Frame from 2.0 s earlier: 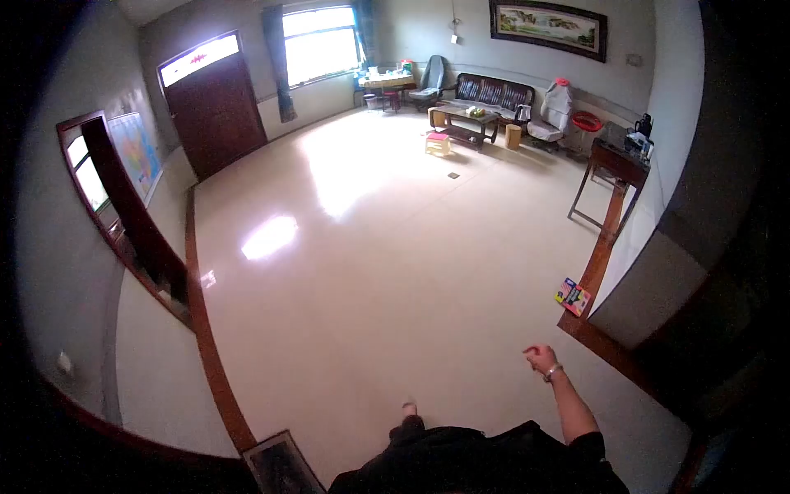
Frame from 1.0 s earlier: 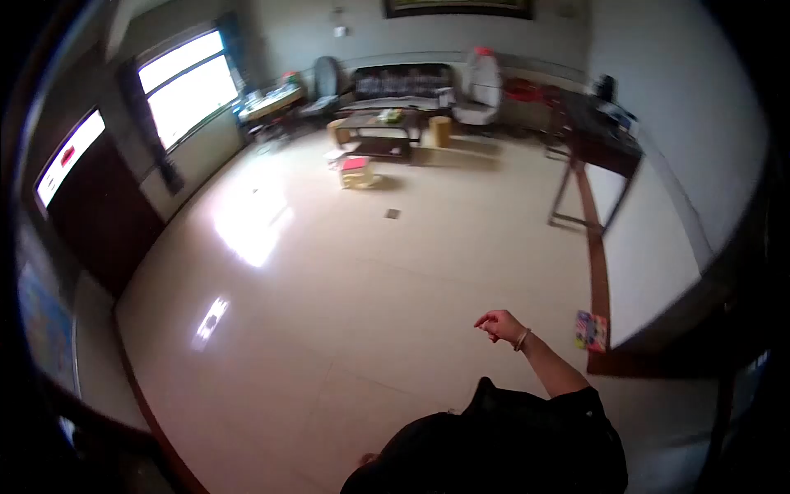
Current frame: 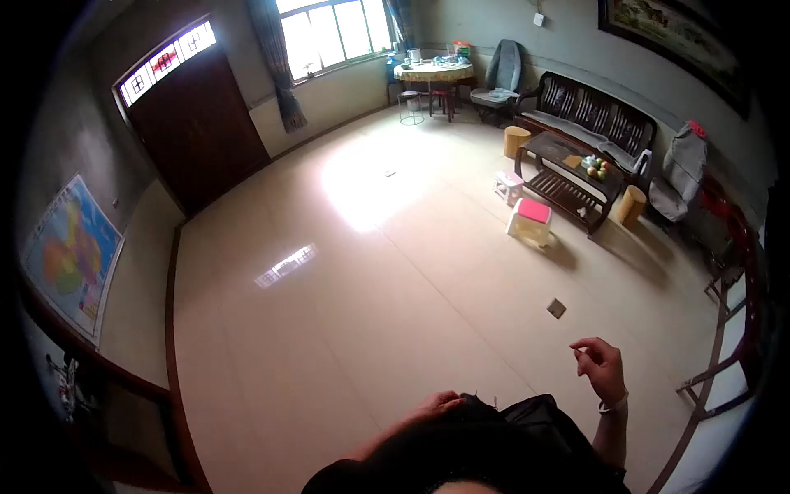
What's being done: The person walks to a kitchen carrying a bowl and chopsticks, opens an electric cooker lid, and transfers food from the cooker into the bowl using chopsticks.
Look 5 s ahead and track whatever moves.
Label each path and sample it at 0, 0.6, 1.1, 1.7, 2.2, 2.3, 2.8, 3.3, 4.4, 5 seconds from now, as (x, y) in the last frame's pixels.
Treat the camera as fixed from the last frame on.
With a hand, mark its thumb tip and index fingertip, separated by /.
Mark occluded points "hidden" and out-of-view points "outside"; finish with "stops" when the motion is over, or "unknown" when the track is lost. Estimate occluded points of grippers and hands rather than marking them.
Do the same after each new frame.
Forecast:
left hand: (458, 401)/(458, 402) (392, 231)/(394, 232) (359, 59)/(358, 49) (344, 51)/(344, 44) (355, 46)/(356, 41) (356, 43)/(356, 38) (339, 47)/(339, 44) (312, 57)/(311, 54) (296, 61)/(296, 59) (321, 50)/(322, 48)
right hand: (578, 352)/(574, 349) (476, 167)/(475, 165) (433, 64)/(437, 65) (379, 45)/(380, 46) (382, 41)/(382, 40) (382, 38)/(381, 37) (362, 43)/(359, 41) (334, 47)/(332, 44) (320, 63)/(319, 61) (350, 56)/(349, 55)

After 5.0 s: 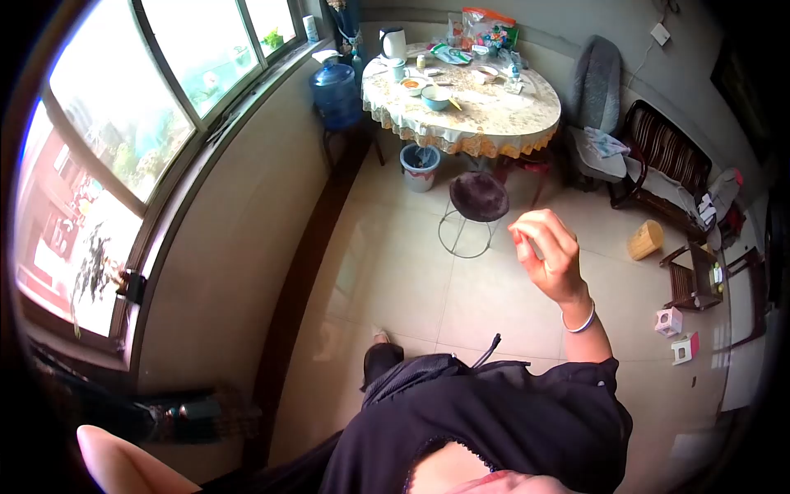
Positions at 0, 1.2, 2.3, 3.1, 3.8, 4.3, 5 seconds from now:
pair of wooden chopsticks: (452, 100) (441, 81) (265, 149) (186, 331) (470, 121) (477, 67) (475, 43)
left hand: outside (355, 135)/(356, 130) (295, 328)/(290, 323) (327, 481)/(326, 478) (330, 253)/(328, 249) (345, 168)/(347, 164) (389, 72)/(384, 65)
right hand: (520, 236)/(520, 230) (445, 91)/(448, 93) (282, 132)/(274, 134) (200, 299)/(199, 310) (508, 133)/(492, 132) (514, 87)/(506, 87) (498, 64)/(498, 69)

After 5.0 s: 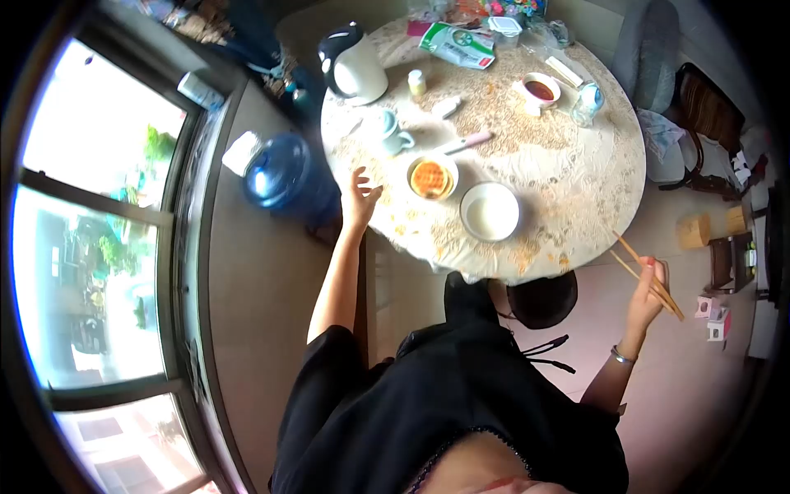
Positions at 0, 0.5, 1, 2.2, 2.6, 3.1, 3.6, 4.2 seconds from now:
pair of wooden chopsticks: (648, 278) (624, 208) (607, 219) (618, 252) (618, 237) (618, 235) (608, 217) (604, 226)
pale blue mug lid: (385, 122) (384, 124) (364, 91) (505, 131) (504, 154) stops
left hand: (383, 189)/(365, 168) (393, 149)/(377, 112) (360, 89)/(367, 85) (492, 110)/(520, 130) (490, 135)/(503, 144) (451, 142)/(447, 113) (432, 193)/(445, 158) (433, 192)/(445, 166)
right hand: (653, 263)/(647, 260) (623, 194)/(619, 198) (607, 204)/(604, 209) (620, 240)/(615, 244) (618, 223)/(614, 230) (617, 221)/(613, 225) (604, 199)/(601, 205) (601, 211)/(598, 215)

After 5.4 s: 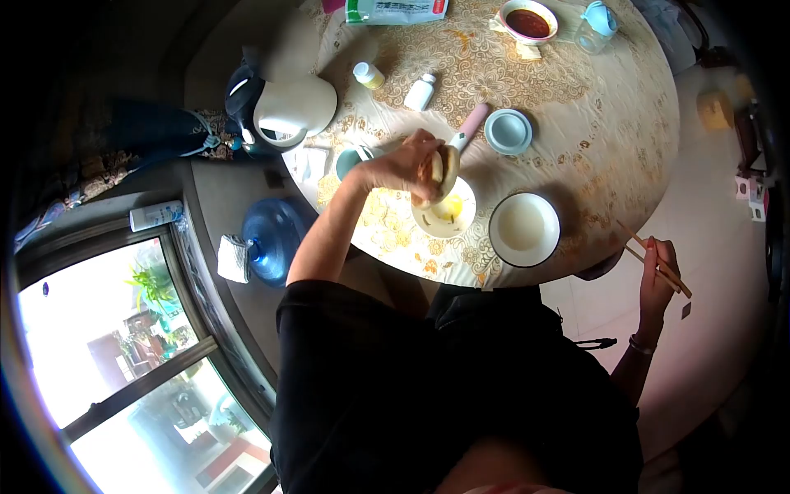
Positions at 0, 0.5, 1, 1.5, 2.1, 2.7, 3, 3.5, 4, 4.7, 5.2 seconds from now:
pair of wooden chopsticks: (657, 263) (663, 280) (662, 264) (663, 260) (550, 168) (549, 131) (555, 125) (541, 130) (570, 131) (635, 239) (575, 290)
round golden flatbread: (434, 169) (485, 134) (489, 168) (491, 175) (498, 179) (423, 188) (400, 196) (396, 192) (462, 142) (520, 131) (515, 133)
round golden flatbread: (449, 172) (478, 128) (482, 159) (482, 172) (520, 166) (551, 104) (551, 87) (508, 124) (507, 132) stops
left hand: (430, 201)/(443, 143) (450, 116)/(498, 109) (445, 139)/(501, 110) (427, 159)/(507, 99) (488, 162)/(507, 122) (396, 174)/(456, 145) (365, 184)/(426, 160) (364, 188)/(410, 162) (487, 159)/(456, 111) (520, 157)/(519, 100) (485, 191)/(477, 189)
right hand: (653, 245)/(649, 244) (661, 259)/(657, 261) (661, 249)/(658, 251) (659, 240)/(656, 241) (524, 214)/(533, 113) (597, 88)/(518, 69) (581, 75)/(529, 61) (506, 152)/(499, 85) (537, 129)/(562, 82) (628, 227)/(629, 217) (565, 294)/(572, 284)

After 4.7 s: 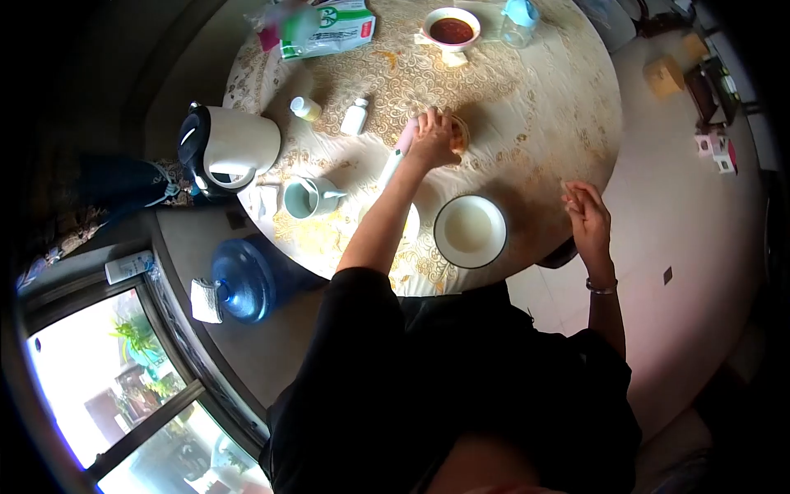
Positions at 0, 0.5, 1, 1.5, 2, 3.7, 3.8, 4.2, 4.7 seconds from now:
pair of wooden chopsticks: (580, 212) (527, 276) (477, 242) (484, 248) (511, 212) hidden outside (599, 475) outside
left hand: (454, 160)/(444, 105) (415, 199)/(409, 199) (436, 297)/(433, 317) (474, 259)/(472, 243) (492, 250)/(491, 217) unknown
right hand: (571, 202)/(569, 192) (518, 282)/(521, 271) (473, 258)/(477, 256) (503, 281)/(508, 270) (585, 407)/(597, 399) unknown

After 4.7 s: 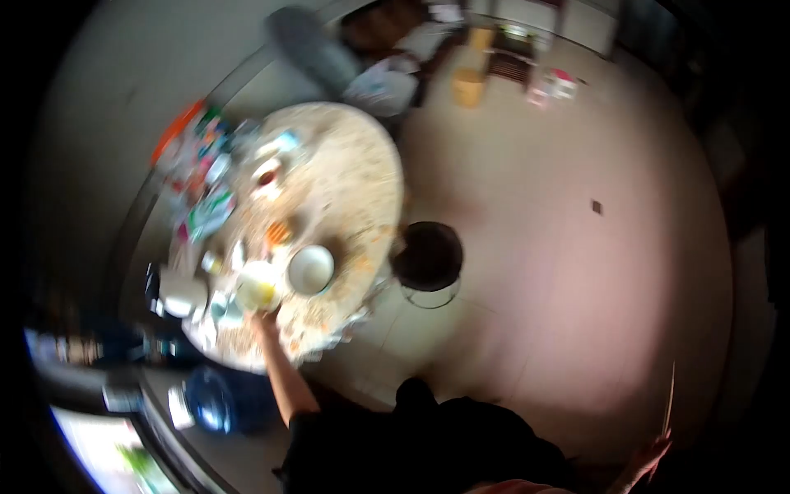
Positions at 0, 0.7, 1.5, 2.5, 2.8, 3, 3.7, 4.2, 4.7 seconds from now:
pair of wooden chopsticks: (664, 430) (733, 401) (740, 390) hidden hidden hidden hidden hidden hidden
small white bowl with yellow residue: (259, 288) (709, 337) hidden hidden hidden hidden hidden hidden hidden
left hand: (268, 306)/(261, 297) (705, 341)/(706, 324) (739, 393)/(736, 395) unknown

